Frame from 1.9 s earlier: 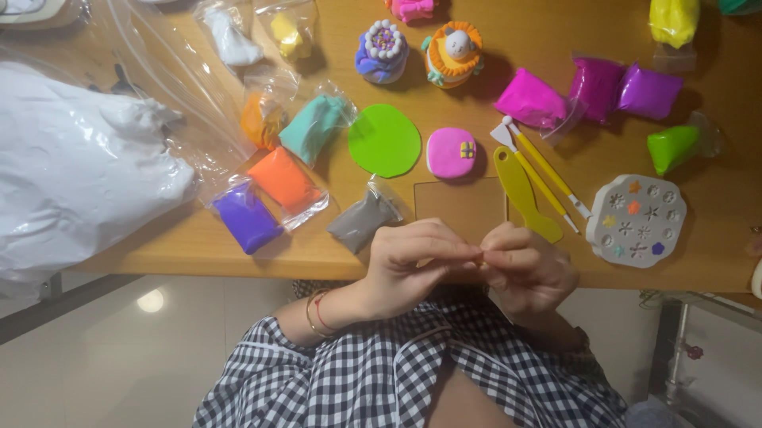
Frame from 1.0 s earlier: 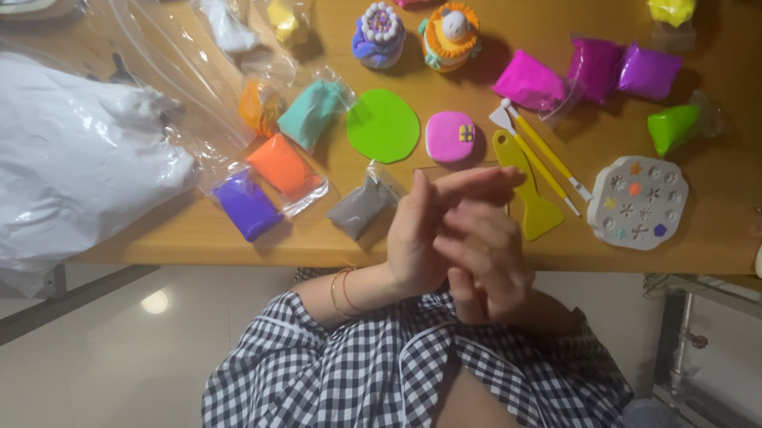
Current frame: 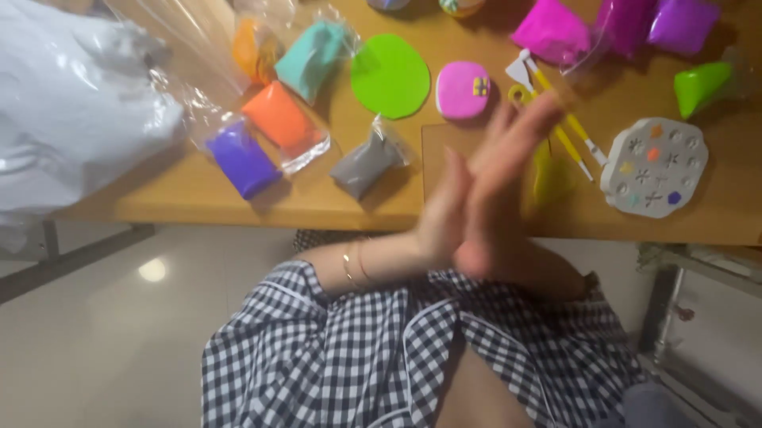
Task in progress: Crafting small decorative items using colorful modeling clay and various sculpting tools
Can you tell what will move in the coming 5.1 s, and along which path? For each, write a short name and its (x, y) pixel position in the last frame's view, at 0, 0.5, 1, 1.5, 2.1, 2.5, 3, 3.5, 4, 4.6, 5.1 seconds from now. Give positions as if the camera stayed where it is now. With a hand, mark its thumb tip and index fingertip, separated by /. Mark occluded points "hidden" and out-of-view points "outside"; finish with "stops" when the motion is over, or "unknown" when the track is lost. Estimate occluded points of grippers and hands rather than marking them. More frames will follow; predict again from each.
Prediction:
small yellow clay strip: hidden (461, 205) (453, 212) (445, 220) (481, 196) (461, 188) (464, 191) (467, 195) (471, 198) (482, 212) (485, 214)
left hand: (455, 188)/(513, 145) (417, 128)/(508, 124) (410, 135)/(503, 108) (383, 179)/(449, 123) (391, 203)/(431, 151) (433, 224)/(446, 185) (446, 222)/(452, 181) (463, 231)/(463, 185) (449, 222)/(458, 188) (467, 228)/(473, 208) (472, 224)/(477, 211)
right hand: (492, 186)/(544, 148) (603, 208)/(586, 141) (392, 222)/(409, 121) (451, 187)/(481, 111) (486, 196)/(492, 185) (471, 200)/(470, 177) (469, 213)/(468, 171) (473, 222)/(472, 186) (480, 202)/(479, 186) (482, 212)/(491, 196) (487, 210)/(497, 196)

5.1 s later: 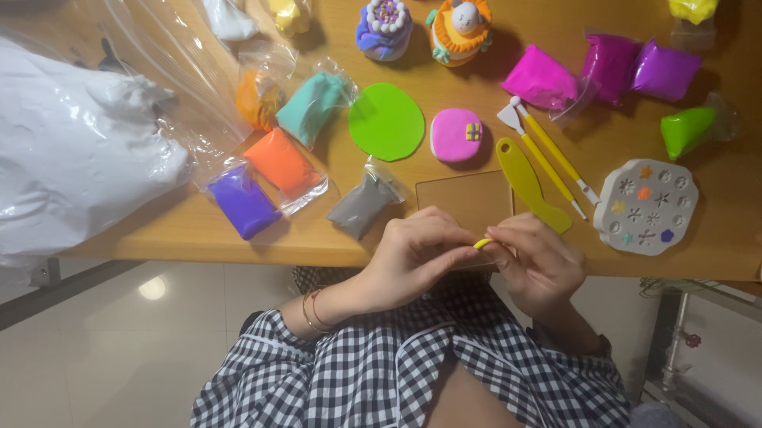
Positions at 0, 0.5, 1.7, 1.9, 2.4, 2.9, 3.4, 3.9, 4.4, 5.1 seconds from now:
small yellow clay strip: (482, 244) (479, 241) (472, 235) (471, 239) hidden hidden hidden (471, 259) (476, 258) (482, 265)
left hand: (468, 254)/(474, 240) (468, 250)/(468, 237) (463, 242)/(467, 229) (466, 246)/(469, 229) (471, 258)/(472, 239) (471, 257)/(472, 238) (471, 262)/(473, 246) (474, 271)/(481, 248) (473, 272)/(480, 254) (471, 273)/(475, 263)
right hand: (484, 239)/(494, 226) (482, 239)/(490, 229) (472, 245)/(482, 226) (482, 238)/(485, 226) (480, 248)/(482, 233) (476, 251)/(471, 236) (479, 256)/(469, 240) (478, 258)/(468, 250) (471, 263)/(479, 242) (477, 268)/(491, 253)

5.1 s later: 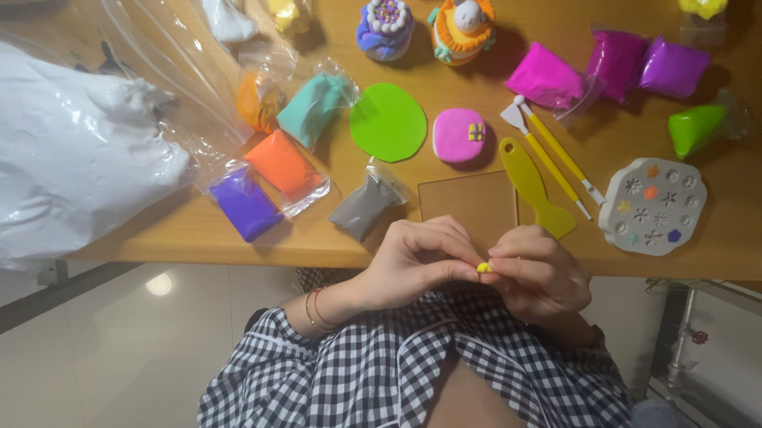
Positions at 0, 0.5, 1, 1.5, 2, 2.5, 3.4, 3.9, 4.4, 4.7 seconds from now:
small yellow clay strip: (483, 267) (475, 262) (464, 248) hidden hidden hidden (460, 206) stops
yellow plastic spatula: (530, 189) (530, 189) (530, 189) (530, 189) (530, 189) (530, 189) (530, 189) (541, 203) (605, 301) (486, 261)
left hand: (473, 275)/(477, 265) (473, 270)/(478, 252) (466, 256)/(470, 236) (468, 263)/(471, 222) (471, 257)/(470, 234) (434, 272)/(449, 252) (431, 262)/(451, 237) stops
right hand: (478, 270)/(493, 255) (481, 267)/(482, 248) (498, 252)/(496, 241) (470, 263)/(474, 246) (489, 251)/(484, 236) (493, 223)/(496, 211) (511, 193)/(513, 171) (539, 215)/(560, 176) (587, 273)/(613, 273) (484, 276)/(493, 271)

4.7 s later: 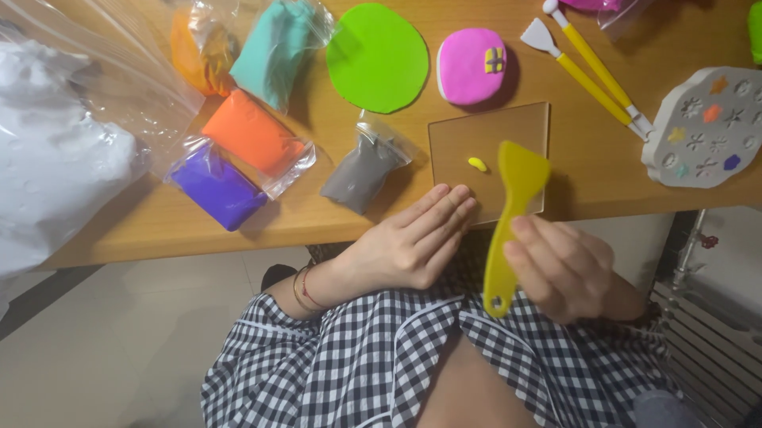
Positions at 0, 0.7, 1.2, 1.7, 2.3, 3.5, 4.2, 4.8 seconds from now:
yellow plastic spatula: (510, 226) (485, 229) (490, 207) (486, 217) (486, 198) (495, 213) (477, 209) (484, 199)
left hand: (448, 233)/(466, 207) (443, 241)/(449, 223) (438, 239)/(451, 220) (443, 232)/(452, 218) (454, 225)/(447, 225) (453, 229)/(449, 224) stops
right hand: (508, 244)/(519, 241) (490, 242)/(510, 258) (495, 229)/(513, 241) (488, 240)/(511, 250) (488, 222)/(502, 231) (500, 234)/(512, 239) (485, 226)/(500, 238) (489, 220)/(501, 227)

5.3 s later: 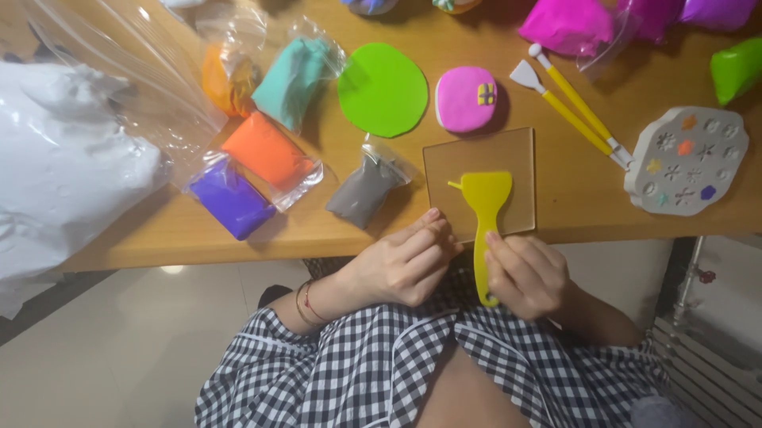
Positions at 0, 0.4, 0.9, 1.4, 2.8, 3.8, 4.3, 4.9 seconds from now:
small yellow clay strip: (463, 187) (463, 184) (465, 186) (465, 171) hidden (483, 192) (488, 218) (490, 217)
yellow plastic spatula: (486, 237) (484, 241) (478, 246) (485, 223) (474, 217) (556, 180) stops
left hand: (447, 249)/(453, 238) (449, 241)/(448, 236) (445, 243)/(446, 240) (446, 240)/(443, 239) (441, 247)/(446, 237) (453, 225)/(457, 188) (472, 233)/(475, 214) (475, 233)/(477, 222)
right hand: (487, 247)/(499, 251) (486, 253)/(496, 257) (472, 258)/(485, 263) (484, 244)/(495, 250) (483, 244)/(491, 244) (511, 214)/(512, 198) (499, 221)/(492, 197) (500, 215)/(495, 191)

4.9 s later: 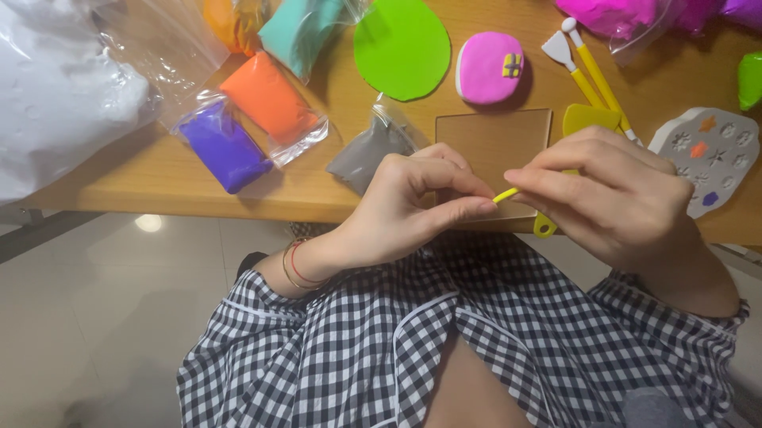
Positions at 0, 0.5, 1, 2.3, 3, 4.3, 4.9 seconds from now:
small yellow clay strip: (506, 195) (507, 179) (497, 167) (501, 69) (500, 67) stops
left hand: (487, 211)/(490, 201) (484, 200)/(489, 187) (478, 184)/(481, 171) (485, 81)/(483, 70) (485, 78)/(480, 68) (485, 73)/(470, 65) (484, 75)/(469, 68)
right hand: (517, 194)/(519, 167) (519, 181)/(523, 157) (511, 176)/(519, 153) (512, 80)/(512, 68) (509, 79)/(511, 70) (500, 90)/(504, 83) (500, 89)/(504, 82)

